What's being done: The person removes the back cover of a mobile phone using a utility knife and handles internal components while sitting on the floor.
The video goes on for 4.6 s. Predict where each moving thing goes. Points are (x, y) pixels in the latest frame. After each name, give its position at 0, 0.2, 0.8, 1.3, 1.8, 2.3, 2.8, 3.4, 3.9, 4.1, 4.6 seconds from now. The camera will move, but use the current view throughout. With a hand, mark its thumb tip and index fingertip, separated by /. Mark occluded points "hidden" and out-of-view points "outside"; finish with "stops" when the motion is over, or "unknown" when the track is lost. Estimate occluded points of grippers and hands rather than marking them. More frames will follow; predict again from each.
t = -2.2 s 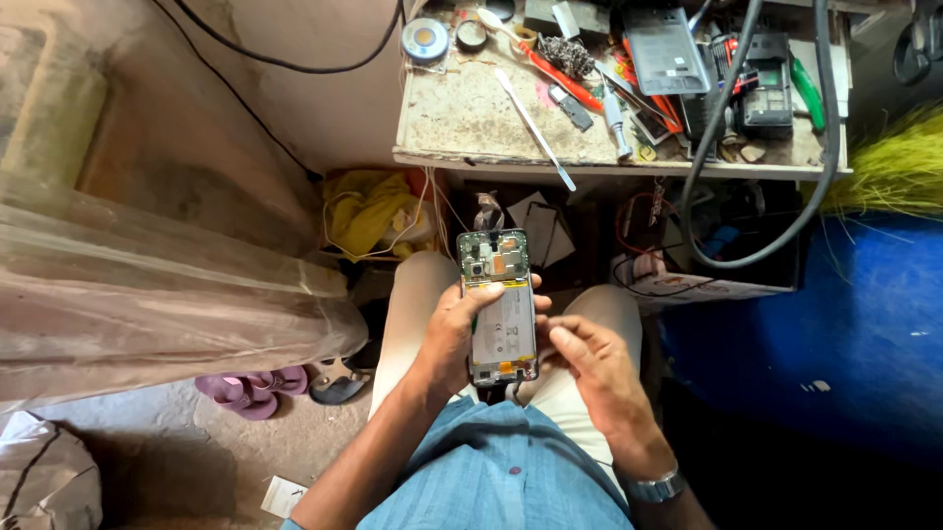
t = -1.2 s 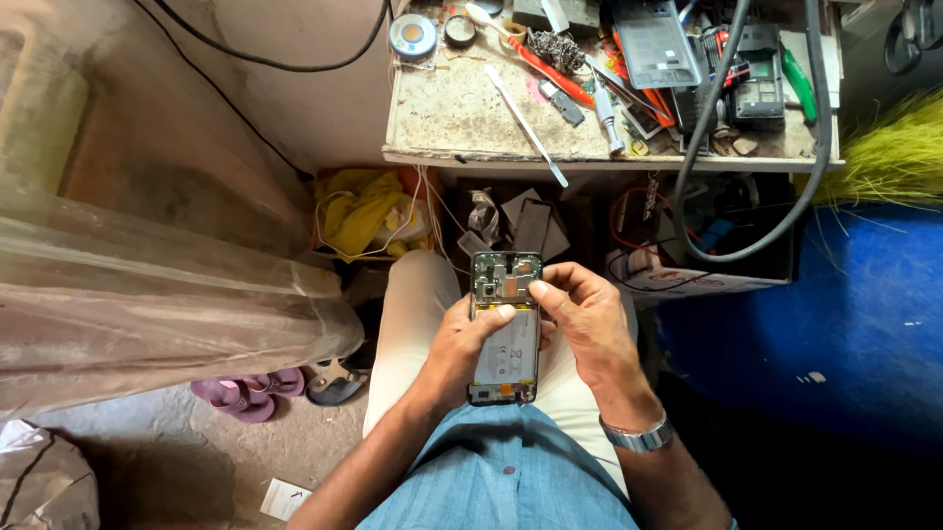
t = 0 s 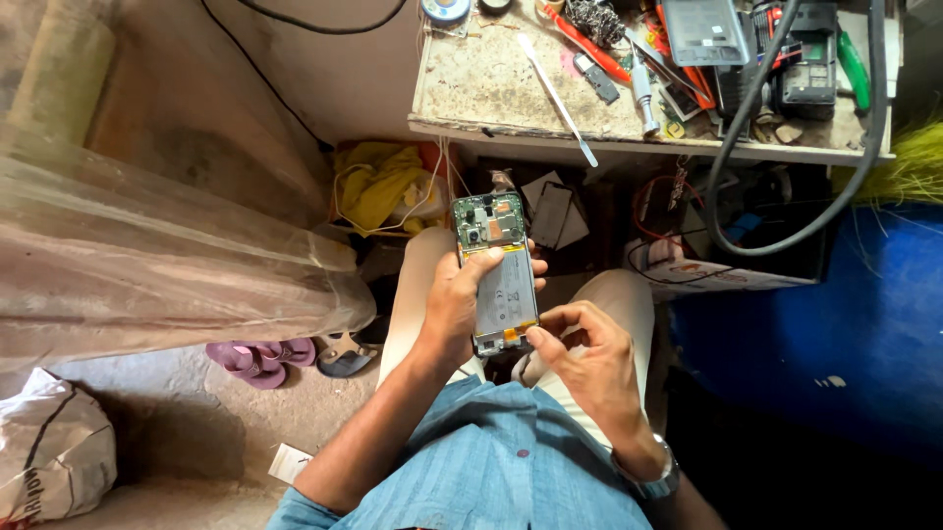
opened smartphone: (497, 274) (496, 275) (500, 278) (498, 276) (501, 283) (495, 283) (498, 282) (501, 282) (505, 268) (533, 279) (540, 289)
left hand: (494, 249)/(523, 242) (494, 253)/(521, 243) (493, 251)/(529, 248) (492, 252)/(527, 248) (491, 254)/(527, 251) (490, 254)/(520, 247) (491, 258)/(522, 248) (500, 263)/(524, 246) (531, 286)/(512, 244) (540, 284)/(505, 223) (519, 275)/(509, 223)
right hand: (536, 337)/(543, 325) (540, 327)/(544, 324) (544, 332)/(532, 320) (562, 350)/(548, 313) (556, 342)/(535, 309) (540, 348)/(528, 308) (538, 336)/(530, 310) (539, 336)/(548, 291) (503, 353)/(522, 306) (546, 333)/(548, 298) (575, 322)/(551, 304)

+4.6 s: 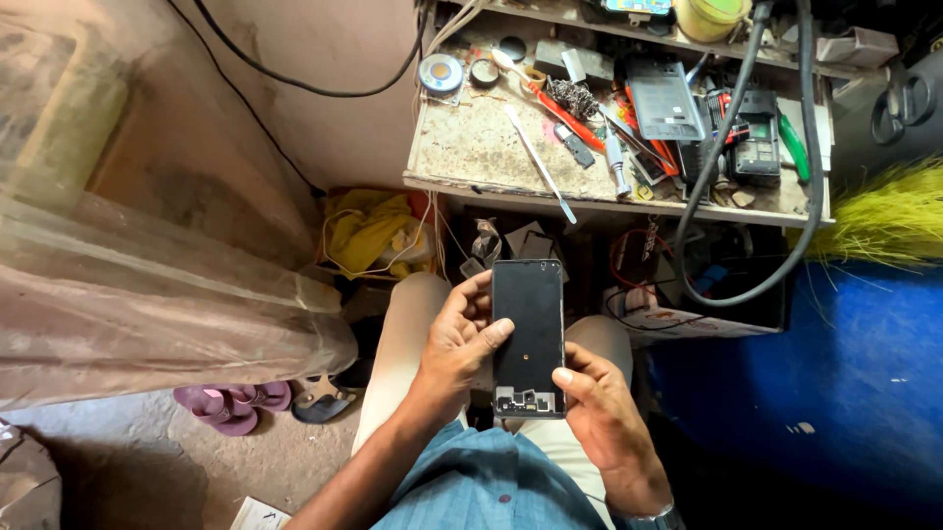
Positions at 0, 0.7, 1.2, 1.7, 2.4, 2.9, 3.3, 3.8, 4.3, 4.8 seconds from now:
opened smartphone: (528, 339) (528, 345) (530, 355) (532, 377) (528, 385) (528, 392) (528, 394) (509, 385) (458, 325) (456, 303)
left hand: (508, 326)/(498, 275) (508, 327)/(499, 277) (513, 345)/(508, 288) (522, 366)/(518, 307) (520, 370)/(518, 313) (522, 378)/(522, 321) (517, 377)/(521, 320) (490, 355)/(511, 311) (442, 287)/(455, 262) (437, 265)/(457, 247)
right hand: (560, 371)/(537, 353) (566, 377)/(533, 351) (569, 353)/(564, 314) (572, 307)/(562, 300) (563, 319)/(564, 303) (562, 321)/(569, 315) (598, 315)/(608, 319) (592, 297)/(594, 295) (666, 159)/(670, 157) (663, 157)/(682, 164)

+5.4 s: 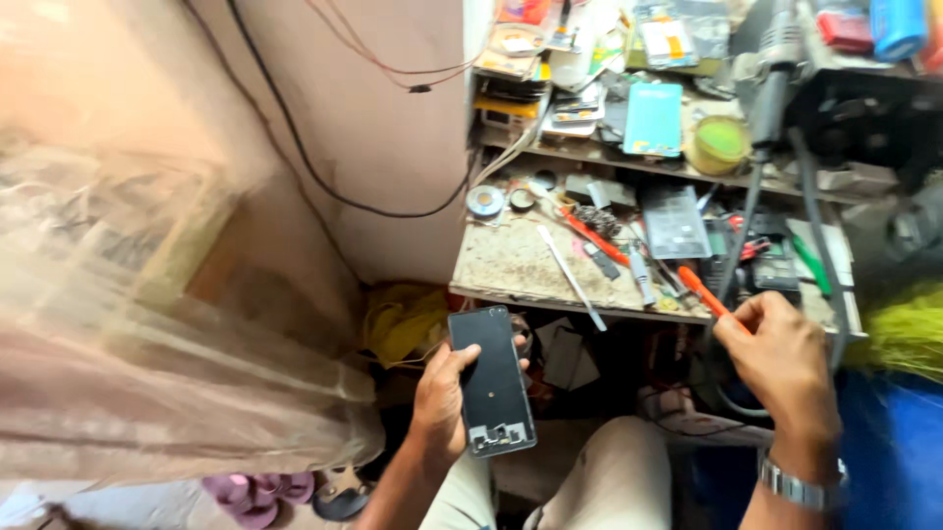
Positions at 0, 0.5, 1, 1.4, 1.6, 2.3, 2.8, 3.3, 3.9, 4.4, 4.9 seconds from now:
opened smartphone: (492, 381) (522, 431) (510, 448) (508, 447) (504, 446) (515, 460) (524, 476) stops
orange utility knife: (707, 297) (718, 330) (681, 345) (702, 354) (701, 349) (706, 374) (623, 459) (610, 457) (615, 468) (602, 466) (606, 467)
left hand: (475, 348)/(492, 323) (516, 391)/(529, 367) (502, 412)/(515, 384) (501, 413)/(514, 384) (496, 411)/(509, 385) (509, 423)/(524, 399) (519, 436)/(537, 412) (521, 441)/(530, 412) (516, 442)/(527, 413) stops
right hand: (727, 319)/(744, 324) (704, 392)/(683, 361) (672, 370)/(652, 357) (679, 381)/(664, 369) (665, 371)/(660, 363) (671, 402)/(654, 395) (569, 436)/(571, 417) (558, 433)/(560, 414) (565, 432)/(567, 414) (549, 434)/(552, 414) (554, 431)/(559, 412)

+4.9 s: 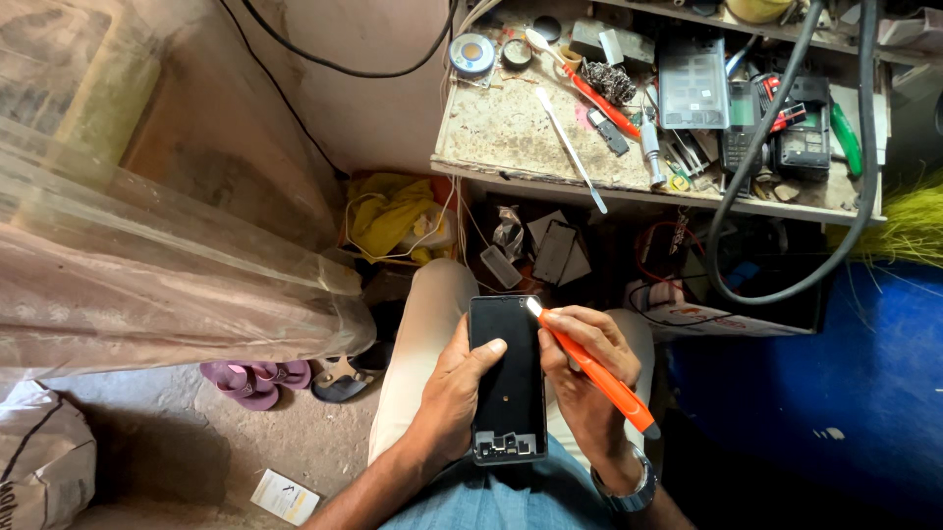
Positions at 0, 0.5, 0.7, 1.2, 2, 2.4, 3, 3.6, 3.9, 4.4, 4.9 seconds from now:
opened smartphone: (507, 380) (508, 380) (508, 380) (506, 380) (510, 374) (524, 381) (528, 388) (533, 413) (532, 432) stops
orange utility knife: (595, 368) (585, 370) (586, 368) (591, 368) (589, 366) (600, 366) (595, 369) (604, 375) (616, 390) (590, 417) (580, 421)
left hand: (500, 344)/(510, 311) (500, 344)/(508, 311) (500, 344)/(508, 311) (497, 346)/(506, 310) (501, 343)/(510, 313) (518, 316)/(514, 292) (525, 298)/(516, 292) (511, 359)/(521, 336) (506, 377)/(520, 365) (506, 384)/(517, 367) (508, 387)/(519, 369)
right hand: (541, 335)/(547, 315) (531, 337)/(536, 318) (532, 335)/(537, 316) (539, 331)/(544, 314) (542, 337)/(546, 309) (546, 339)/(547, 314) (543, 344)/(546, 318) (548, 355)/(537, 334) (582, 357)/(565, 329) (535, 387)/(540, 360) (528, 386)/(527, 361)

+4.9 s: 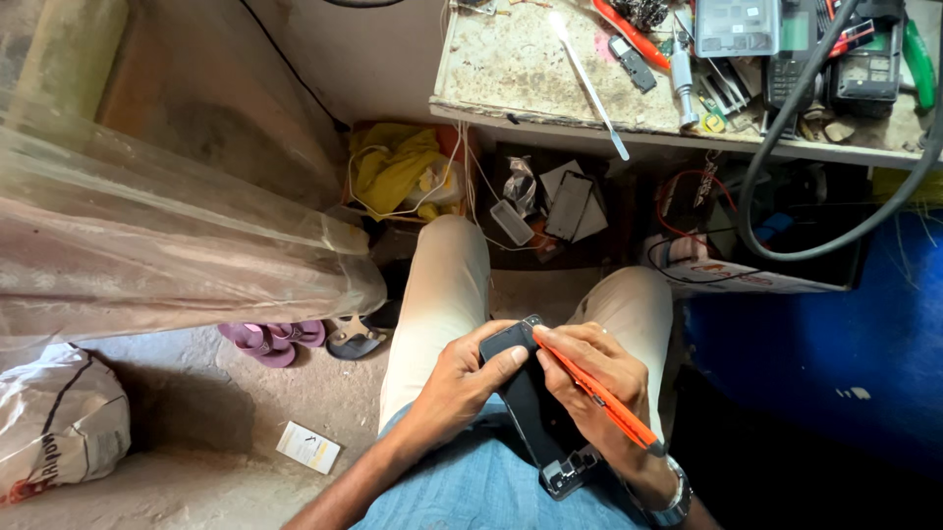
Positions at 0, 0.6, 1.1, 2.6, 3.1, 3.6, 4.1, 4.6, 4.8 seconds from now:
opened smartphone: (541, 405) (538, 404) (538, 405) (537, 406) (536, 406) (537, 407) (537, 406) (588, 351) (581, 358)
orange utility knife: (597, 392) (594, 393) (603, 389) (597, 399) (601, 395) (600, 395) (597, 402) (616, 351) (619, 351)
left hand: (520, 355)/(532, 335) (518, 353)/(531, 336) (517, 354)/(530, 335) (518, 356)/(529, 336) (517, 355)/(529, 333) (519, 356)/(528, 333) (519, 355)/(531, 335) (551, 362)/(561, 337) (509, 306)/(512, 284)
right hand: (541, 354)/(539, 328) (540, 355)/(540, 329) (552, 345)/(552, 322) (543, 355)/(542, 331) (552, 347)/(551, 326) (548, 352)/(548, 329) (542, 356)/(542, 330) (489, 305)/(491, 276) (418, 278)/(413, 251)

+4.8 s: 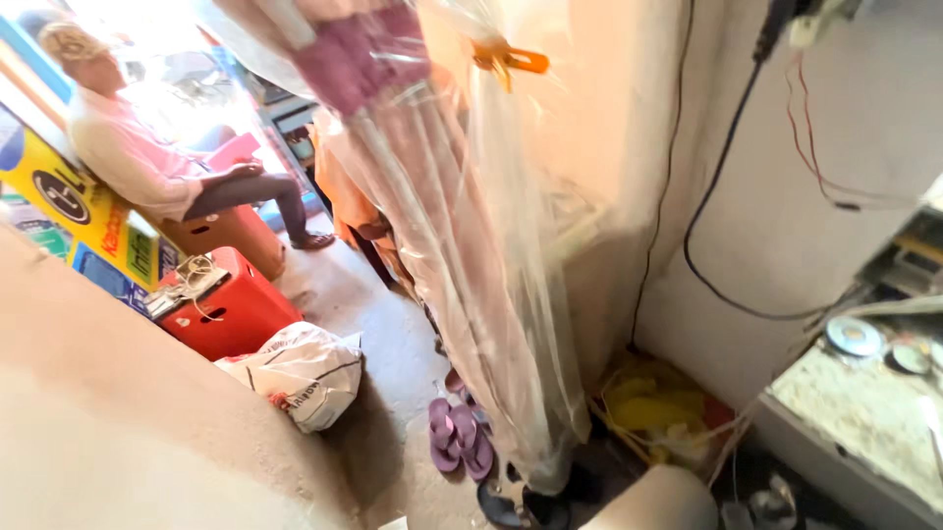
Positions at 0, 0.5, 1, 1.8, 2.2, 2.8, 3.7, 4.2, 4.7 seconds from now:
left hand: (667, 514)/(673, 497) (640, 494)/(644, 485) (659, 441)/(647, 444) outside outside outside outside outside/(695, 519) (683, 503)/(695, 492)
right hand: (610, 440)/(612, 417) (620, 434)/(619, 414) outside outside outside outside outside outside outside

